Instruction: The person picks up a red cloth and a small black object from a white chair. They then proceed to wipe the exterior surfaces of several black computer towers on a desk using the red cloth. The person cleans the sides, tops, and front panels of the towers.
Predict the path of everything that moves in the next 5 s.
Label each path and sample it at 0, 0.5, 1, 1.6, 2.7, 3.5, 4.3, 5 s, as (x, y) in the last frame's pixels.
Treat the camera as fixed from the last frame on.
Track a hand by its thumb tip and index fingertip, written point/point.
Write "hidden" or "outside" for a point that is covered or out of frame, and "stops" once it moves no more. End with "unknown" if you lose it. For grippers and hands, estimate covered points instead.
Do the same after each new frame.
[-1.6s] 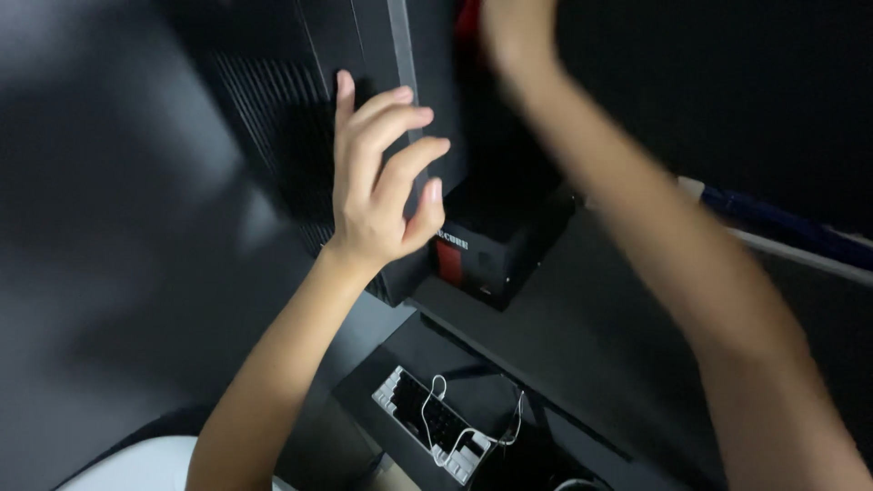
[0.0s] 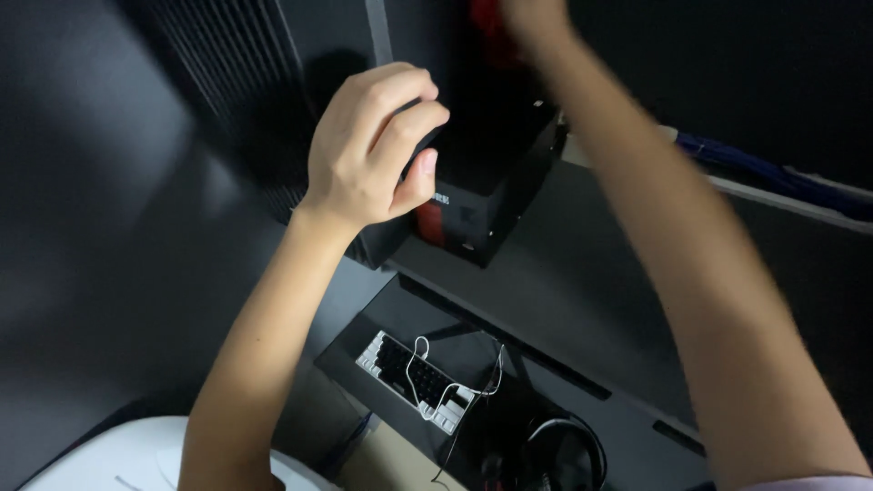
red cloth: (491, 27) (505, 43) (476, 75) (402, 156) (382, 175) outside outside hidden
left hand: (438, 147)/(438, 111) (432, 144)/(434, 114) (432, 132)/(432, 106) (407, 138)/(391, 75) (367, 194)/(363, 164) outside outside outside
right hand: outside outside (491, 35)/(512, 20) (406, 159)/(430, 115) (398, 169)/(410, 134) outside outside outside

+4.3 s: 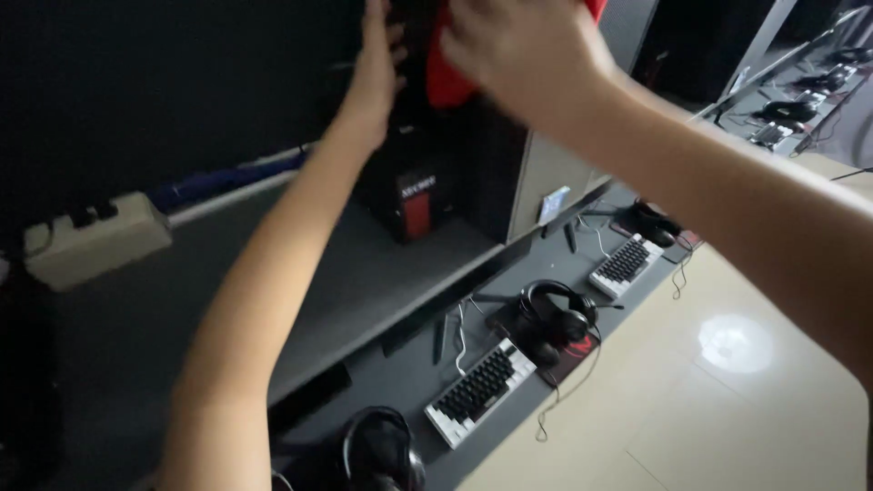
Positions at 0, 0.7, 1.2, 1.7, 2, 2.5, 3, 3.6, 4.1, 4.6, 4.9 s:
red cloth: (457, 61) hidden hidden hidden (436, 41) (430, 40) (561, 100) (582, 197) (551, 178) (406, 124) (396, 118)
left hand: (370, 14)/(383, 2) (358, 12)/(388, 1) (348, 24)/(384, 26) (338, 10)/(387, 39) (364, 20)/(382, 53) (393, 145)/(388, 123) (425, 191)/(401, 125) (464, 225)/(459, 167) (413, 183)/(425, 119) (384, 166)/(372, 108) (392, 183)/(366, 107)
right hand: (508, 50)/(469, 19) (423, 27)/(410, 4) (424, 20)/outside unknown

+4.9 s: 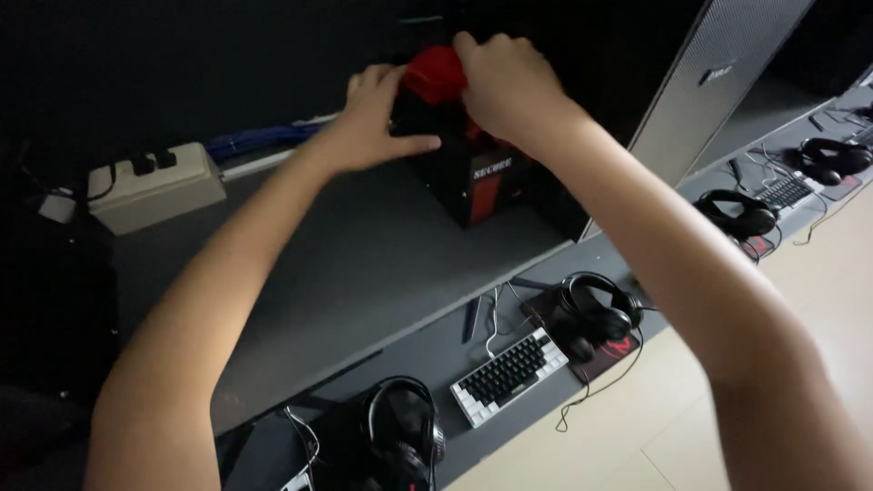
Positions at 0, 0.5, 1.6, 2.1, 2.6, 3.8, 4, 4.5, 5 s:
red cloth: (439, 75) (408, 45) (472, 166) (402, 98) (462, 175) (434, 181) (436, 145) (487, 236) (494, 193)
left hand: (431, 148)/(403, 59) (425, 141)/(372, 49) (372, 134)/(387, 75) (346, 72)/(378, 55) (371, 72)/(398, 57) (387, 75)/(404, 53) (386, 92)/(404, 65) (435, 145)/(423, 94) (442, 147)/(426, 88)
right hand: (475, 86)/(466, 40) (436, 53)/(433, 22) (498, 158)/(442, 144) (379, 149)/(359, 126) (423, 238)/(414, 216) (384, 176)/(379, 160) (413, 143)/(401, 125) (513, 261)/(482, 221) (515, 217)/(531, 158)

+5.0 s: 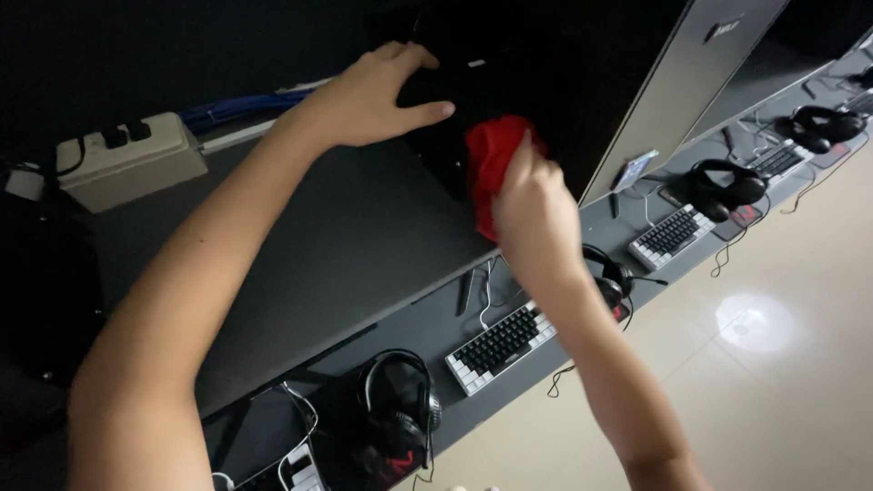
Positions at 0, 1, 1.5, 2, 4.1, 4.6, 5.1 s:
red cloth: (496, 166) (458, 198) (499, 175) (478, 206) outside (521, 157) (522, 120)
left hand: (445, 118)/(430, 58) (450, 128)/(438, 48) (452, 131)/(437, 51) (449, 127)/(436, 55) (465, 133)/(408, 47) (451, 226)/(419, 164) (447, 224)/(414, 165)
right hand: (518, 191)/(536, 130) (463, 224)/(496, 182) (498, 189)/(547, 159) (489, 215)/(515, 166) outside (527, 172)/(504, 152) (519, 149)/(512, 117)

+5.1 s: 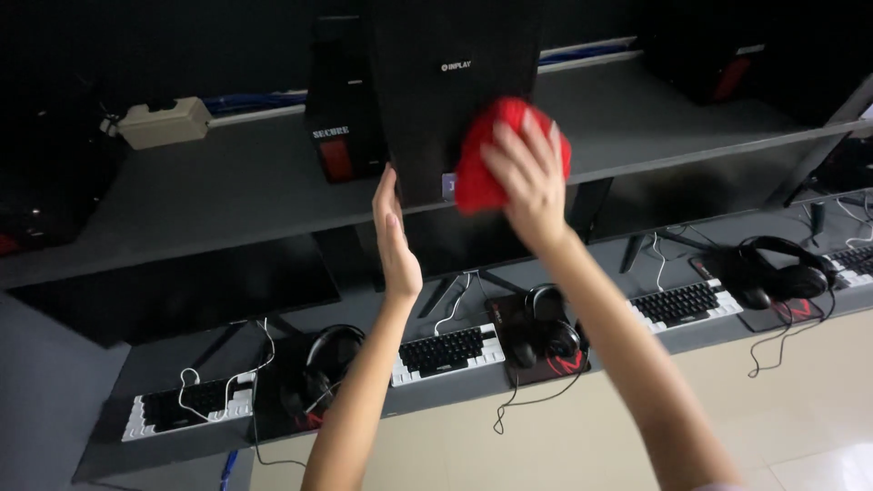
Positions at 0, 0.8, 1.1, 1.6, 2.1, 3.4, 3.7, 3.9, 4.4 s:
red cloth: (502, 154) (461, 183) (461, 95) (412, 229) (520, 189) outside outside outside outside
left hand: (389, 216)/(389, 170) (383, 217)/(387, 174) (381, 213)/(395, 173) (378, 247)/(381, 219) (439, 264)/(431, 220) (348, 86)/(302, 1) (284, 53)/outside (263, 48)/outside (180, 46)/(126, 2)
right hand: (504, 180)/(485, 148) (462, 196)/(427, 185) (453, 126)/(428, 83) (411, 251)/(399, 213) (496, 225)/(480, 190) outside unknown

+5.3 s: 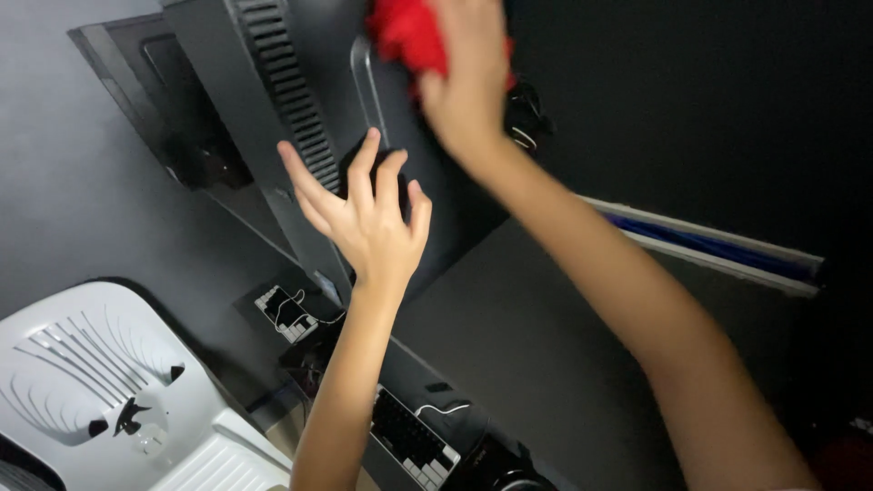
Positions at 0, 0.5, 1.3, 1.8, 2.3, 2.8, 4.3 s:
red cloth: (416, 34) (425, 233) (434, 261) (472, 235) (508, 185) (515, 83) (455, 136)
left hand: (410, 180)/(389, 157) (328, 216)/(297, 188) (398, 264)/(384, 241) (442, 250)/(443, 235) (473, 227)/(467, 199) (477, 247)/(466, 217) (468, 259)/(443, 233)
right hand: (436, 66)/outside (432, 244)/(408, 255) (444, 286)/(414, 293) (488, 250)/(474, 244) (515, 177)/(528, 162) (534, 51)/(536, 38) (453, 183)/(429, 129)

